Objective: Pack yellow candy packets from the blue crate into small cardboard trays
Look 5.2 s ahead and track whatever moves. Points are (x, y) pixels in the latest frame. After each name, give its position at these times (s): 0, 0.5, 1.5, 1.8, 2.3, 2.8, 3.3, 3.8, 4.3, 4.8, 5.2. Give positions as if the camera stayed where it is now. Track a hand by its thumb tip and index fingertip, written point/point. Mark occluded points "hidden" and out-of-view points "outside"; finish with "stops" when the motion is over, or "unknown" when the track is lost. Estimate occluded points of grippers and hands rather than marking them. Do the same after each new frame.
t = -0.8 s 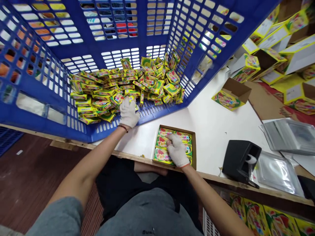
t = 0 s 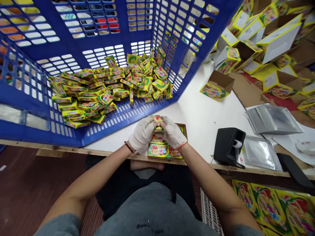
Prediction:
yellow candy packet: (157, 121) (156, 127) stops
yellow candy packet: hidden hidden hidden hidden hidden (148, 116) (165, 148) (155, 152) stops
yellow candy packet: hidden hidden hidden hidden hidden hidden hidden hidden hidden (112, 111) (146, 121)
left hand: (149, 129)/(153, 122) (153, 124)/(157, 121) (147, 130)/(147, 122) (152, 133)/(148, 125) (134, 123)/(130, 114) (146, 125)/(138, 113) (160, 146)/(161, 138) (142, 131)/(142, 123) (119, 114)/(118, 116) (113, 112)/(113, 111) (138, 125)/(136, 122)

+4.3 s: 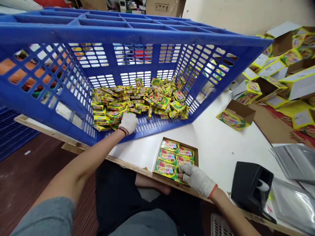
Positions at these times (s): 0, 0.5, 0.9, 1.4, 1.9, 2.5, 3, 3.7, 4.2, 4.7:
yellow candy packet: hidden (133, 120) (163, 135) (187, 159) (187, 160) (187, 160) (187, 160) hidden hidden hidden
yellow candy packet: hidden hidden hidden (154, 143) (154, 141) (196, 137) (186, 147) hidden hidden hidden
left hand: (138, 124)/(137, 125) (133, 121)/(133, 120) (156, 137)/(153, 134) (155, 147)/(154, 139) (156, 147)/(152, 137) (188, 141)/(192, 144) (179, 161)/(178, 154) (193, 163)/(198, 154) (166, 138)/(169, 134) (145, 108)/(142, 105)

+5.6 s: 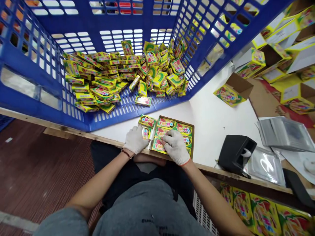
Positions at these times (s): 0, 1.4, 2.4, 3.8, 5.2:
yellow candy packet: (147, 121) (150, 123) (165, 123) (164, 133) (164, 133)
yellow candy packet: (145, 133) (161, 145) stops
left hand: (148, 139)/(141, 131) (145, 128)/(149, 120) (158, 123)/(157, 113) (118, 100)/(114, 95) (160, 124)/(161, 111)
right hand: (161, 141)/(162, 146) (164, 131)/(163, 133) (165, 117)/(163, 117) (183, 142)/(179, 140) (192, 129)/(188, 129)

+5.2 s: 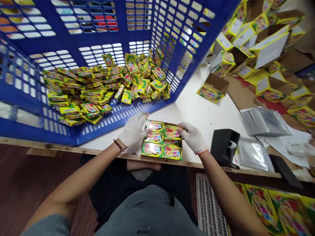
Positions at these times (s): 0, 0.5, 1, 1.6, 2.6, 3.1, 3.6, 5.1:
clear plastic tray lid: (253, 155) (253, 155) (253, 155) (253, 155) (253, 155) (258, 150) (262, 146) (191, 126)
right hand: (178, 130)/(175, 130) (170, 137)/(170, 135) (178, 122)/(174, 122) (178, 124)/(171, 122) (271, 152)/(268, 147) unknown

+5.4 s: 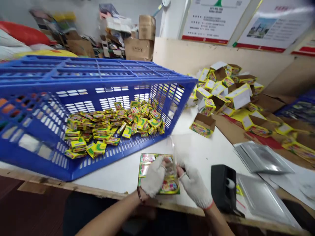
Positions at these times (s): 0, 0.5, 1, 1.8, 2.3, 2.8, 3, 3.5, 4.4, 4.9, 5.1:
cardboard tray of candy packets: (158, 174) (158, 174) (158, 174) (158, 174) (158, 174) (158, 174) (158, 174) (158, 174) (158, 174) (165, 162) (172, 156)
clear plastic tray lid: (170, 164) (147, 171) (160, 172) (165, 174) (167, 171) (167, 171) (167, 171) (167, 171) (167, 171) (167, 162) (173, 156)
clear plastic tray lid: (186, 152) (211, 171) (200, 155) stops
left hand: (165, 162)/(169, 162) (141, 157)/(145, 156) (140, 154)/(143, 150) (178, 172)/(180, 164) (182, 183)/(182, 164) (182, 181)/(182, 163) (183, 181)/(182, 163) (183, 183)/(183, 164) (180, 176)/(183, 166) (161, 187)/(168, 184) (169, 176)/(174, 175)
right hand: (178, 166)/(180, 173) (210, 168)/(213, 167) (173, 156)/(171, 150) (181, 175)/(177, 171) (231, 204)/(226, 201) (241, 200)/(241, 205) (249, 213)/(246, 215) (233, 215)/(236, 226) (178, 178)/(179, 177) (183, 187)/(180, 172) (231, 188)/(229, 182)

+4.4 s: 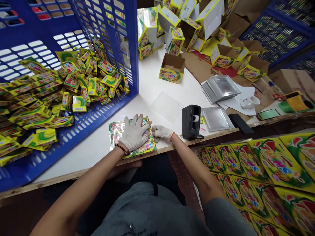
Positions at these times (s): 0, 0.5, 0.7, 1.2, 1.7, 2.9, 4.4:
cardboard tray of candy packets: (132, 137) (131, 127) (136, 118) (135, 115) (136, 116) (140, 118) (144, 116)
clear plastic tray lid: (132, 137) (130, 128) (135, 119) (135, 116) (136, 117) (139, 118) (144, 117)
left hand: (149, 134)/(151, 123) (133, 150)/(140, 144) (140, 138)/(144, 135) (138, 136)/(143, 133) (139, 136)/(145, 133) (131, 115)/(132, 110) (147, 138)/(151, 136)
right hand: (150, 135)/(151, 134) (156, 140)/(150, 130) (192, 125)/(191, 120) (200, 134)/(199, 136) (191, 142)/(191, 146) (154, 116)/(156, 122) (199, 140)/(196, 143)

